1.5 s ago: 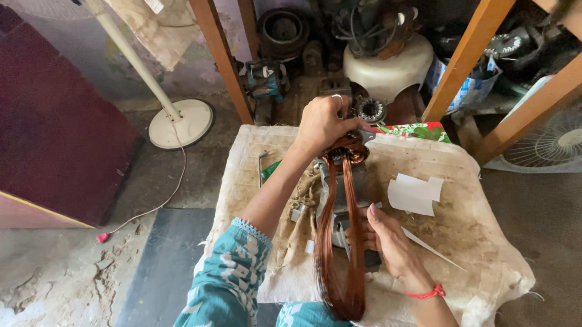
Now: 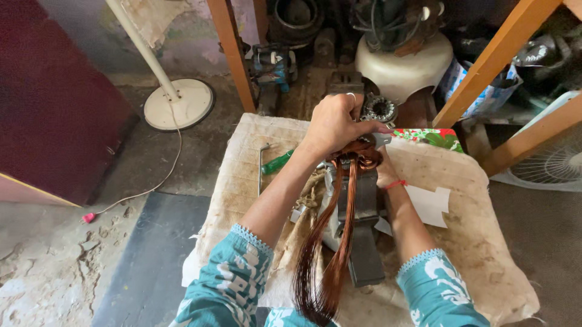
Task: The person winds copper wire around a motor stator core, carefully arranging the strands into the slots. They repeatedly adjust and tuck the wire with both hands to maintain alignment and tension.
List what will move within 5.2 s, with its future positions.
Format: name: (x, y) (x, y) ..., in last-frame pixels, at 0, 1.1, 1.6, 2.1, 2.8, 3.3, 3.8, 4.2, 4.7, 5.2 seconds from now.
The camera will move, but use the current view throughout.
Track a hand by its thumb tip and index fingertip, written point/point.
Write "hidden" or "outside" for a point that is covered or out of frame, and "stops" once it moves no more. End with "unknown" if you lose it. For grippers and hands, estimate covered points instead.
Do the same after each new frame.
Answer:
metal vise handle: hidden hidden hidden hidden hidden hidden hidden hidden (386, 147) (398, 141)
right hand: (364, 151)/(362, 145) (353, 123)/(350, 119) (352, 127)/(351, 123) (352, 138)/(350, 135) (346, 145)/(342, 145) (343, 147)/(340, 149) (338, 148)/(335, 151) (362, 153)/(361, 157) (391, 146)/(393, 153) (376, 144)/(378, 141)

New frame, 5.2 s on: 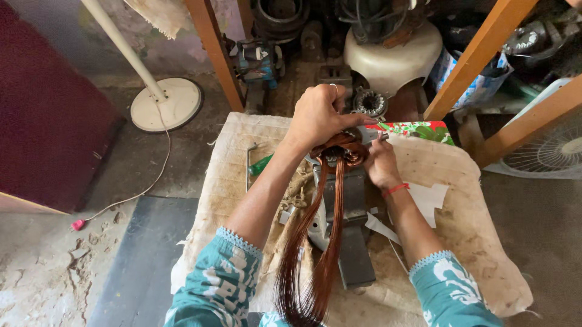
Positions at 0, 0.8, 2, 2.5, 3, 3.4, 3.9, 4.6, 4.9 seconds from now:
long loop of copper wire strands: (335, 241) (335, 241) (332, 251) (330, 256) (334, 273) (324, 258) (335, 264) (337, 260) (319, 245)
left hand: (367, 122)/(330, 115) (370, 124)/(350, 108) (324, 242)/(323, 212) (287, 237)/(304, 238) (287, 261)/(299, 271) (277, 293)/(288, 306) (284, 295)/(294, 306) (278, 261)/(307, 278) (264, 166)/(272, 163)
right hand: (361, 142)/(364, 138) (344, 150)/(340, 129) (325, 191)/(347, 173) (325, 197)/(340, 179) (339, 217)/(341, 200) (338, 209)/(360, 187) (324, 177)/(347, 154) (343, 185)/(343, 156) (343, 182)/(344, 161)

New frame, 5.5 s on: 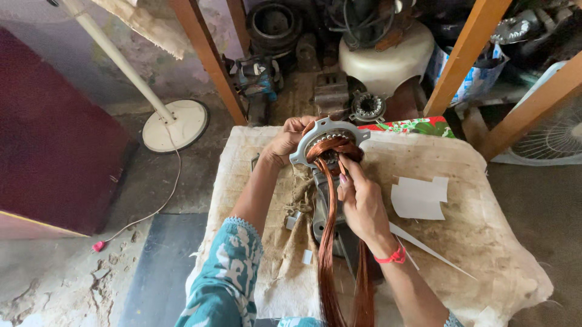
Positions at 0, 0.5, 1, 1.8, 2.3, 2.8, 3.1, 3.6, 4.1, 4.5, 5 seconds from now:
long loop of copper wire strands: (326, 243) (326, 238) (323, 242) (327, 247) (327, 246) (329, 246) (332, 245) (329, 242) (331, 236) (333, 230) (332, 235)
left hand: (312, 139)/(322, 124) (309, 143)/(320, 123) (308, 142)/(313, 129) (296, 140)/(291, 122) (309, 141)/(315, 129) (312, 147)/(321, 131) (316, 144)/(323, 130) (292, 136)/(294, 134) (307, 169)/(307, 170) (275, 173)/(280, 168) (346, 181)/(344, 171)
right hand: (344, 176)/(340, 155) (344, 176)/(342, 154) (343, 181)/(341, 154) (342, 182)/(338, 157) (336, 184)/(335, 161) (341, 179)/(337, 158) (346, 180)/(341, 154) (346, 179)/(350, 153) (343, 180)/(348, 155) (343, 182)/(347, 156) (340, 187)/(345, 160)

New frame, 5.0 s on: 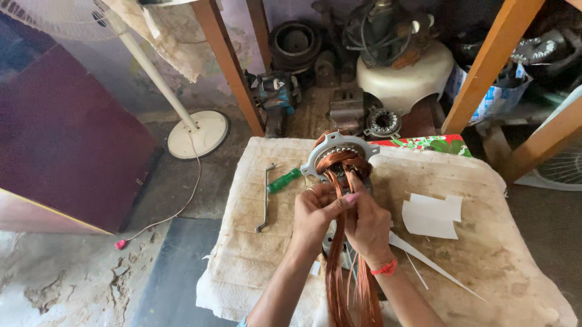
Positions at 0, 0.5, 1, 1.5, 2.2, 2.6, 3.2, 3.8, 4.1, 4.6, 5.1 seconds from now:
long loop of copper wire strands: (336, 247) (310, 254) (287, 251) (301, 255) (303, 256) (300, 256) (297, 254) (290, 245) (293, 274) (290, 266) (279, 268)
left hand: (352, 194)/(351, 185) (324, 182)/(329, 187) (308, 183)/(313, 200) (307, 183)/(311, 195) (305, 179)/(313, 182) (306, 179)/(314, 184) (308, 179)/(310, 185) (320, 185)/(313, 196) (328, 180)/(322, 175) (320, 175)/(318, 176) (321, 177)/(315, 188)
right hand: (348, 201)/(354, 175) (353, 198)/(355, 174) (355, 199)/(356, 174) (355, 198)/(356, 174) (356, 198)/(356, 175) (353, 197)/(356, 173) (331, 203)/(336, 171) (331, 200)/(334, 171) (332, 200)/(333, 175) (328, 206)/(332, 173) (353, 202)/(359, 189)

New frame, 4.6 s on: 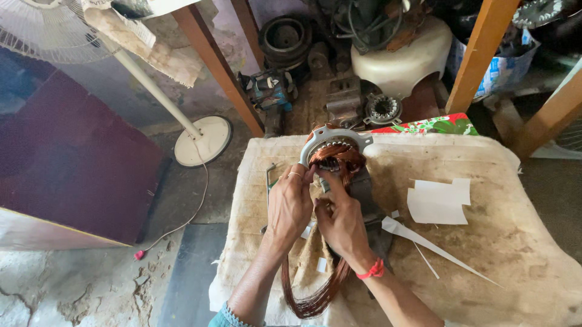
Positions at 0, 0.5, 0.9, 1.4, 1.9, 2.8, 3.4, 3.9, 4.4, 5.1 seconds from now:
long loop of copper wire strands: (286, 268) (273, 271) (284, 263) (285, 263) (285, 265) (290, 261) (298, 247) stops
left hand: (308, 173)/(307, 173) (310, 174)/(306, 185) (309, 178)/(309, 188) (307, 182)/(309, 193) (308, 184)/(311, 195) (307, 193)/(314, 207) (292, 152)/(298, 159) (322, 144)/(334, 123) (323, 152)/(334, 128) (321, 150)/(324, 127)
right hand: (321, 202)/(322, 169) (344, 198)/(349, 183) (339, 188)/(350, 176) (343, 189)/(351, 179) (342, 190)/(350, 181) (343, 192)/(350, 179) (344, 175)/(347, 158) (349, 180)/(348, 160) (345, 178)/(344, 158) (338, 173)/(338, 157)

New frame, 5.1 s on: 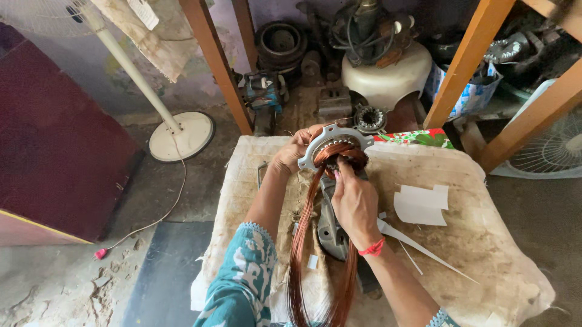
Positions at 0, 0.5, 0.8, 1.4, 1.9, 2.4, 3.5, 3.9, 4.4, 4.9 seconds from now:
long loop of copper wire strands: (297, 245) (304, 245) (309, 246) (307, 256) (301, 255) (292, 256) (299, 252) stops
left hand: (318, 153)/(321, 131) (319, 154)/(324, 135) (319, 155)/(325, 136) (322, 159)/(324, 150) (323, 159)/(330, 147) (322, 159)/(330, 147) (318, 158)/(324, 148) (317, 161)/(317, 149) (323, 159)/(322, 154) (320, 160)/(325, 142)
right hand: (339, 173)/(339, 158) (341, 174)/(339, 160) (338, 171)/(335, 161) (336, 180)/(334, 167) (328, 188)/(334, 174) (325, 189)/(332, 174) (334, 183)/(335, 169) (335, 188)/(336, 168) stops

